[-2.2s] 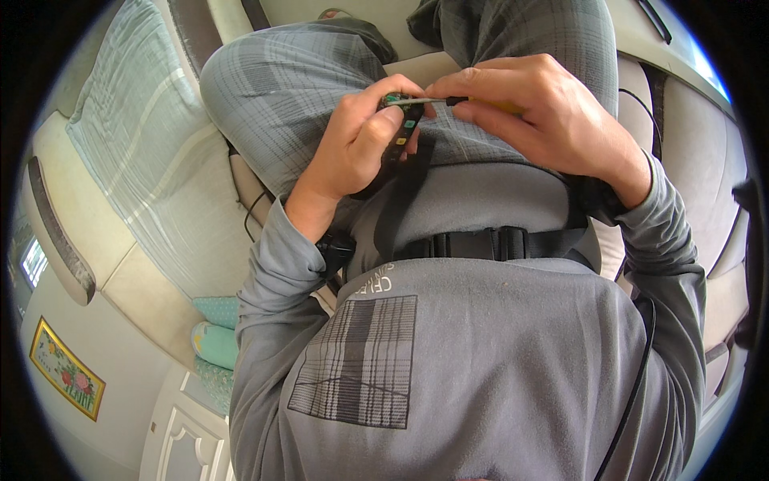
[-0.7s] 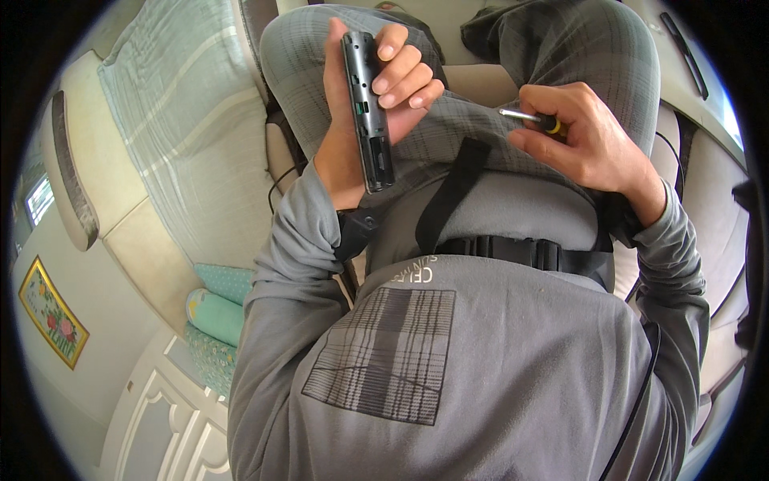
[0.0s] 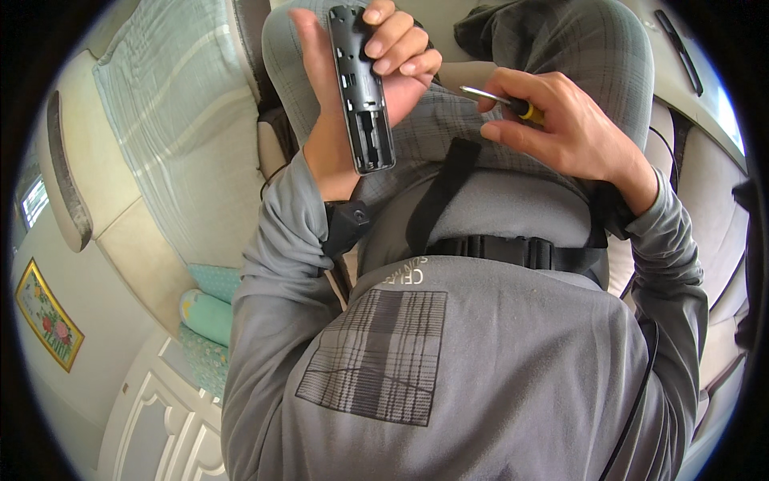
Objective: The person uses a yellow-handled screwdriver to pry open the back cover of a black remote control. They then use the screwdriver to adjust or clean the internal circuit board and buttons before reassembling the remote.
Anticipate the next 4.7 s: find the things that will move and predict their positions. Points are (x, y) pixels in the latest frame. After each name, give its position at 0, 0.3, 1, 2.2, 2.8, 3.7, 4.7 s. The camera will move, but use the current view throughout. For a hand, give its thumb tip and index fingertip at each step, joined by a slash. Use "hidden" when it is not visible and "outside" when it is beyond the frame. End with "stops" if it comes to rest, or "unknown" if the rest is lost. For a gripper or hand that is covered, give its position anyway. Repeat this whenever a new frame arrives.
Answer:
black remote control: (361, 89) (411, 55) (466, 38) (467, 45) (478, 49) (483, 54) (478, 60)
yellow-handled screwdriver: (514, 106) (491, 87) (562, 60) (557, 62) (565, 60) stops
left hand: (302, 0)/(367, 21) outside (420, 26)/outside (388, 39)/outside (389, 39)/(420, 9) (396, 40)/(426, 14) (408, 45)/(460, 31)
right hand: (489, 135)/(490, 103) (461, 127)/(452, 78) (524, 69)/(513, 55) (521, 75)/(499, 47) (536, 63)/(511, 43) (537, 59)/(516, 50) (531, 65)/(515, 60)

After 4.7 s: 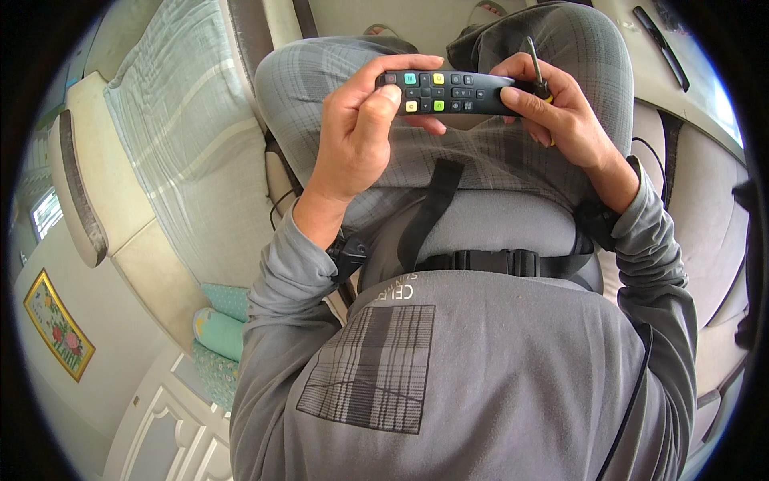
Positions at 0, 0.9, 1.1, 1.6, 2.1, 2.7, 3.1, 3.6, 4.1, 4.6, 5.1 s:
yellow-handled screwdriver: (540, 83) (557, 90) (558, 89) (549, 85) (537, 95) (538, 108) (525, 112) (519, 116) (520, 115) (511, 113) (510, 113)
left hand: (387, 87)/(434, 68) (390, 94)/(408, 73) (392, 93)/(410, 72) (397, 92)/(412, 70) (392, 87)/(383, 58) (395, 84)/(367, 74) (410, 85)/(391, 72) (436, 100)/(397, 77) (420, 94)/(416, 82) (390, 91)/(400, 82) (403, 94)/(407, 75)
right hand: (505, 90)/(493, 85) (512, 92)/(496, 66) (512, 91)/(498, 66) (508, 91)/(493, 71) (495, 103)/(482, 85) (492, 113)/(480, 84) (486, 126)/(478, 98) (484, 129)/(481, 105) (486, 131)/(481, 106) (484, 131)/(482, 107) (481, 128)/(474, 106)

